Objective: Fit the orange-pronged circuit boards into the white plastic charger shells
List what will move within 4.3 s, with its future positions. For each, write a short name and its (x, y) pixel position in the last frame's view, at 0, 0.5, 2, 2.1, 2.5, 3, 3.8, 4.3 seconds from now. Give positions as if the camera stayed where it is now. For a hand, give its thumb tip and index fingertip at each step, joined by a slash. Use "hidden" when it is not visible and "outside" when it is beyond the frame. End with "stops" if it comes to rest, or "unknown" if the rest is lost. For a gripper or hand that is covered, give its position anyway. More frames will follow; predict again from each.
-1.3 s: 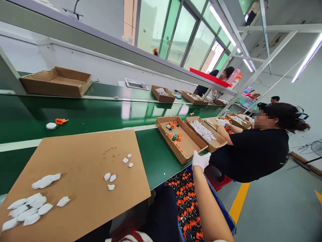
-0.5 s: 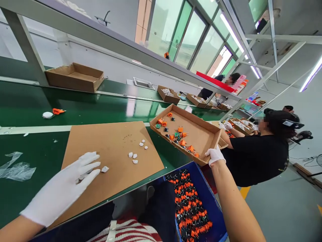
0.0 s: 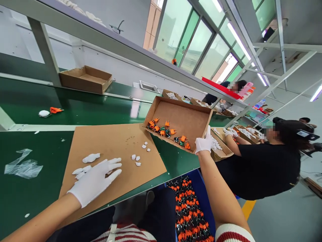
shallow cardboard tray: (179, 124) (172, 119) hidden (194, 149) stops
bunch of orange-pronged circuit boards: (167, 132) (160, 127) (143, 139) (143, 139) (145, 137) (139, 137) (143, 135) (143, 136)
bunch of small white plastic shells: (139, 156) (139, 156) (139, 156) (139, 156) (139, 156) (135, 158) stops
left hand: (116, 170)/(119, 165) (131, 168)/(132, 158) (131, 119)/(128, 117) (134, 120)/(132, 118) (142, 141)/(142, 143) (142, 162)/(139, 160) (144, 154)/(140, 160) unknown
right hand: (195, 137)/(207, 126) (189, 136)/(201, 118) unknown

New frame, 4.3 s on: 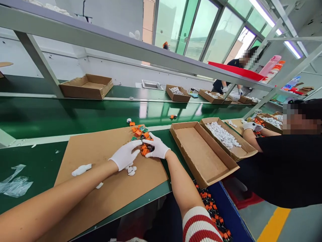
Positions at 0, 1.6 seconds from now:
right hand: (145, 159)/(142, 141) (144, 142)/(145, 134)

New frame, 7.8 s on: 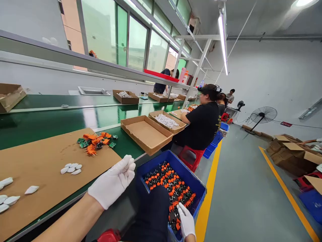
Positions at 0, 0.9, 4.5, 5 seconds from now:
black pad with rows of orange-pronged boards: (171, 192) (171, 192) hidden (171, 183)
left hand: (126, 153)/(130, 152) (151, 166)/(149, 167) unknown
right hand: (177, 203)/(176, 203) (153, 166)/(149, 168) unknown

